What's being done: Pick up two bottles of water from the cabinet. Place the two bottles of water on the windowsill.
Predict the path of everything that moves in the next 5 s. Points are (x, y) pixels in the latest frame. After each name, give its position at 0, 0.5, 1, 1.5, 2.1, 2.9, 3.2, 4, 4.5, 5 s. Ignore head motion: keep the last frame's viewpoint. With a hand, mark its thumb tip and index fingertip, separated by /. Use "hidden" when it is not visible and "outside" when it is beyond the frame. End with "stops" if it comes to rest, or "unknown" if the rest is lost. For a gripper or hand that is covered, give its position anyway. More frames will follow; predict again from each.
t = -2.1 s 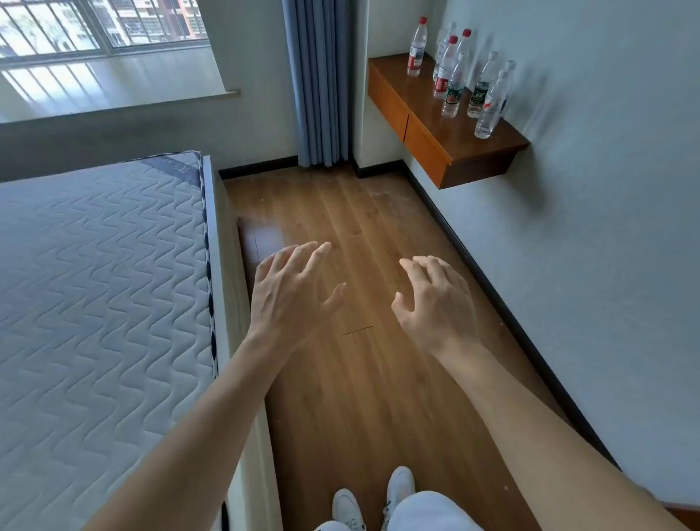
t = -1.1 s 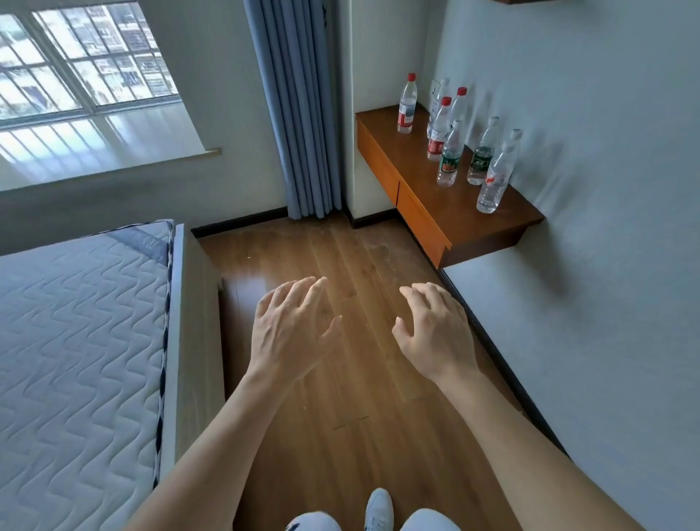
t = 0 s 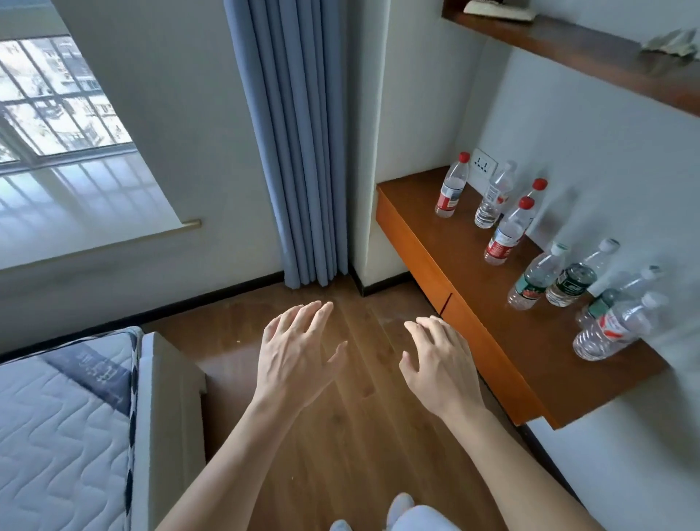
green-label water bottle with white-green cap: (534, 280) (534, 280) (534, 280) (534, 280) (541, 279) (587, 253) (583, 231) (425, 197) (263, 212) (122, 211)
white-capped water bottle with red-white label: (615, 328) (615, 328) (615, 328) (615, 328) (625, 329) (665, 285) (655, 265) (483, 205) (321, 198) (174, 181)
left hand: (342, 343)/(326, 306) (400, 256)/(392, 232) (501, 251)/(503, 231) (520, 275)/(527, 252) (553, 289)/(555, 260) (607, 260)/(612, 229) (605, 240)/(608, 204) (453, 192)/(435, 173) (286, 197)/(262, 189) (136, 187)/(109, 189)
right hand: (406, 358)/(411, 333) (440, 289)/(450, 271) (528, 295)/(549, 280) (589, 324)/(622, 332) (596, 309)/(629, 331) (639, 266)/(691, 275) (620, 253)/(674, 255) (460, 201)/(486, 188) (303, 211)/(313, 182) (154, 188)/(166, 174)

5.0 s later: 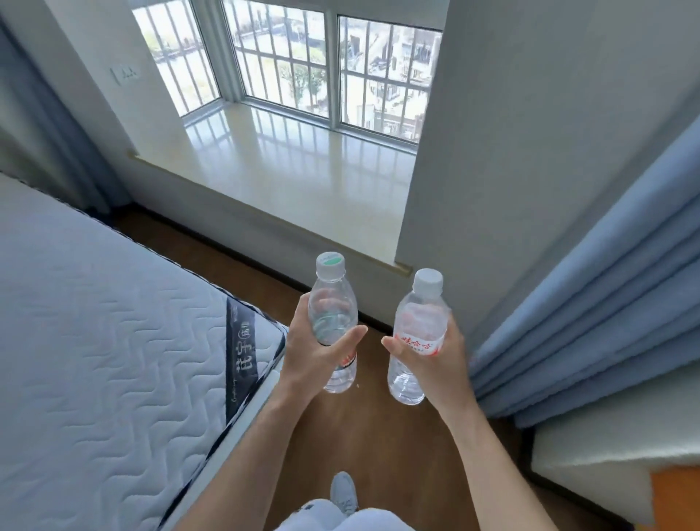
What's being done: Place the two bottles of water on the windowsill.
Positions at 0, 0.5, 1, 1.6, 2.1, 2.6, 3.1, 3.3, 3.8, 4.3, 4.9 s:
green-label water bottle with white-green cap: (334, 323) (283, 227) (262, 152) (197, 129) (110, 103) (82, 91) (97, 54) (118, 55) (164, 76) (189, 109) (193, 118)
white-capped water bottle with red-white label: (417, 337) (347, 228) (309, 145) (242, 124) (152, 94) (123, 83) (133, 57) (155, 60) (189, 71) (206, 102) (210, 117)
left hand: (365, 328)/(337, 301) (307, 227)/(283, 206) (278, 144)/(258, 141) (212, 127)/(195, 114) (125, 99)/(104, 92) (97, 89)/(76, 82) (104, 44)/(97, 54) (129, 52)/(121, 52) (170, 76)/(168, 74) (191, 112)/(190, 107) (195, 121)/(194, 114)
right hand: (385, 341)/(415, 309) (321, 232)/(345, 212) (294, 152)/(304, 143) (230, 131)/(234, 123) (139, 99)/(144, 92) (111, 88)/(117, 82) (122, 61)/(131, 56) (145, 65)/(156, 60) (182, 75)/(195, 76) (196, 106)/(209, 107) (203, 120)/(217, 121)

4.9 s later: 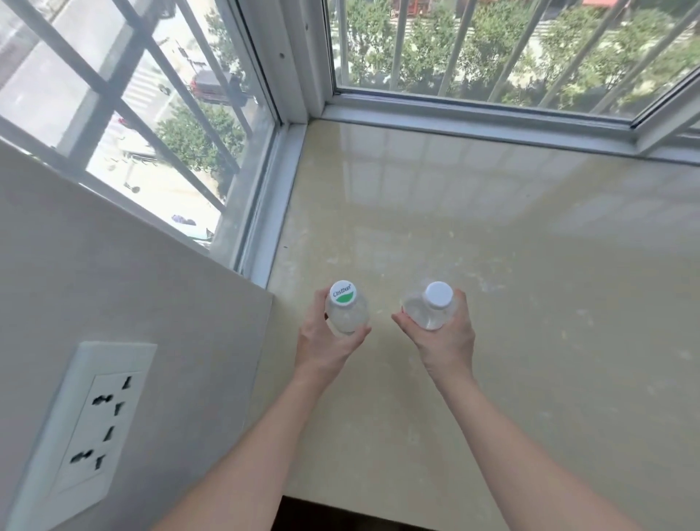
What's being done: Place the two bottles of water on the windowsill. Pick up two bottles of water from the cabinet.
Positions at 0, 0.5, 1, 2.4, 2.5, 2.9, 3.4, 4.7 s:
green-label water bottle with white-green cap: (347, 311) (343, 321) (352, 353) hidden hidden hidden hidden hidden
white-capped water bottle with red-white label: (428, 307) (427, 310) (445, 341) hidden hidden hidden hidden hidden
left hand: (370, 331)/(343, 298) (365, 344)/(333, 294) (362, 372)/(307, 268) unknown
right hand: (393, 317)/(432, 296) (399, 336)/(436, 296) (495, 363)/(502, 266) unknown

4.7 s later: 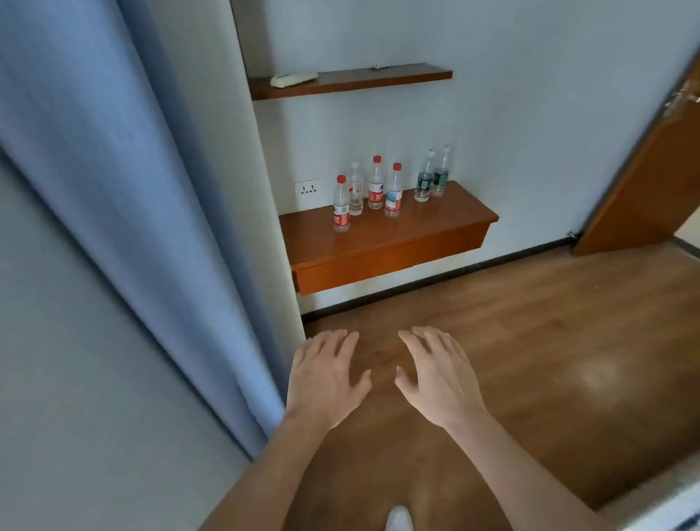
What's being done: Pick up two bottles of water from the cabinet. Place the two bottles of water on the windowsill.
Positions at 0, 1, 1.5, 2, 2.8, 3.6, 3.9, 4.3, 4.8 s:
red-capped water bottle: (341, 205) (341, 205) (341, 205) (342, 204) (345, 195) (328, 184) (333, 208) (370, 268) (446, 379)
red-capped water bottle: (394, 191) (394, 191) (394, 191) (395, 186) (394, 179) (361, 167) (351, 178) (356, 228) (385, 329)
left hand: (371, 367)/(358, 329) (416, 202)/(406, 188) (367, 201)/(357, 197) (359, 194)/(333, 192) (356, 180)/(338, 177) (345, 162)/(321, 167) (348, 184)/(330, 188) (376, 235)/(366, 248) (432, 342)/(446, 359)
right hand: (396, 372)/(403, 338) (431, 207)/(438, 194) (395, 197)/(399, 187) (388, 189)/(404, 180) (382, 176)/(393, 170) (355, 161)/(352, 160) (350, 177)/(340, 168) (370, 228)/(348, 224) (413, 334)/(384, 325)

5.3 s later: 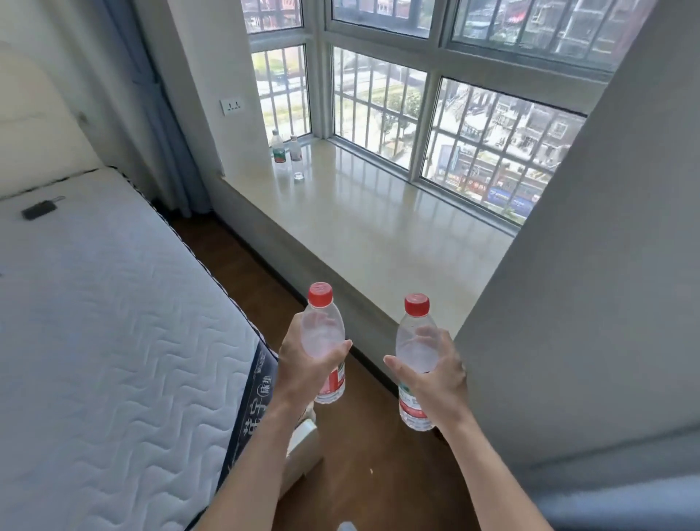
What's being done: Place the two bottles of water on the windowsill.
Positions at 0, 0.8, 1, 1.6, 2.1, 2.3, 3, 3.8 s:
red-capped water bottle: (324, 343) (289, 196) (288, 178) (220, 151) (157, 115) (154, 109) (212, 82) (274, 103)
red-capped water bottle: (417, 361) (339, 199) (327, 181) (260, 159) (201, 129) (196, 124) (237, 96) (290, 122)
left hand: (349, 345)/(328, 319) (302, 210)/(284, 203) (299, 196)/(283, 186) (235, 168)/(217, 158) (177, 134)/(162, 128) (174, 128)/(159, 122) (227, 104)/(221, 100) (281, 124)/(286, 125)
right hand: (387, 361)/(414, 335) (321, 210)/(334, 197) (312, 191)/(322, 179) (247, 165)/(256, 158) (191, 139)/(198, 127) (186, 131)/(194, 124) (229, 103)/(239, 100) (285, 125)/(299, 132)

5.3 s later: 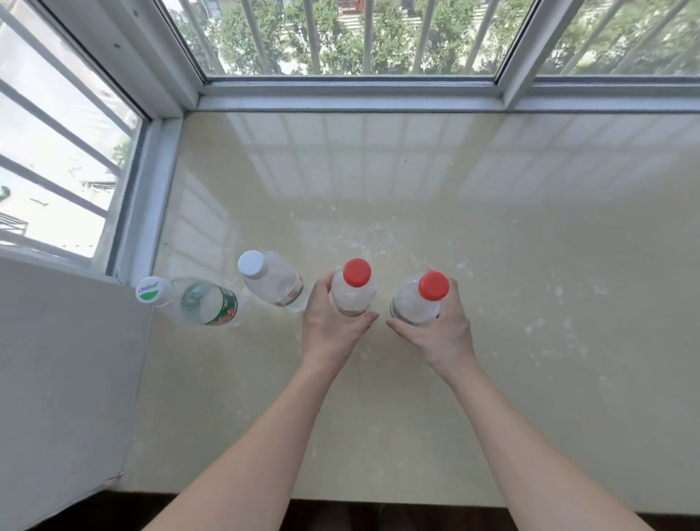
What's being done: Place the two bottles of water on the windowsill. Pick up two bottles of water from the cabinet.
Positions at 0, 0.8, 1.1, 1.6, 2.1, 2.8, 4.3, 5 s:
red-capped water bottle: (419, 300) (472, 400) (472, 400) (472, 400) (472, 400) hidden hidden hidden
left hand: (375, 315)/(340, 280) (347, 381)/(297, 281) unknown
right hand: (386, 325)/(424, 277) (586, 300)/(595, 188) unknown

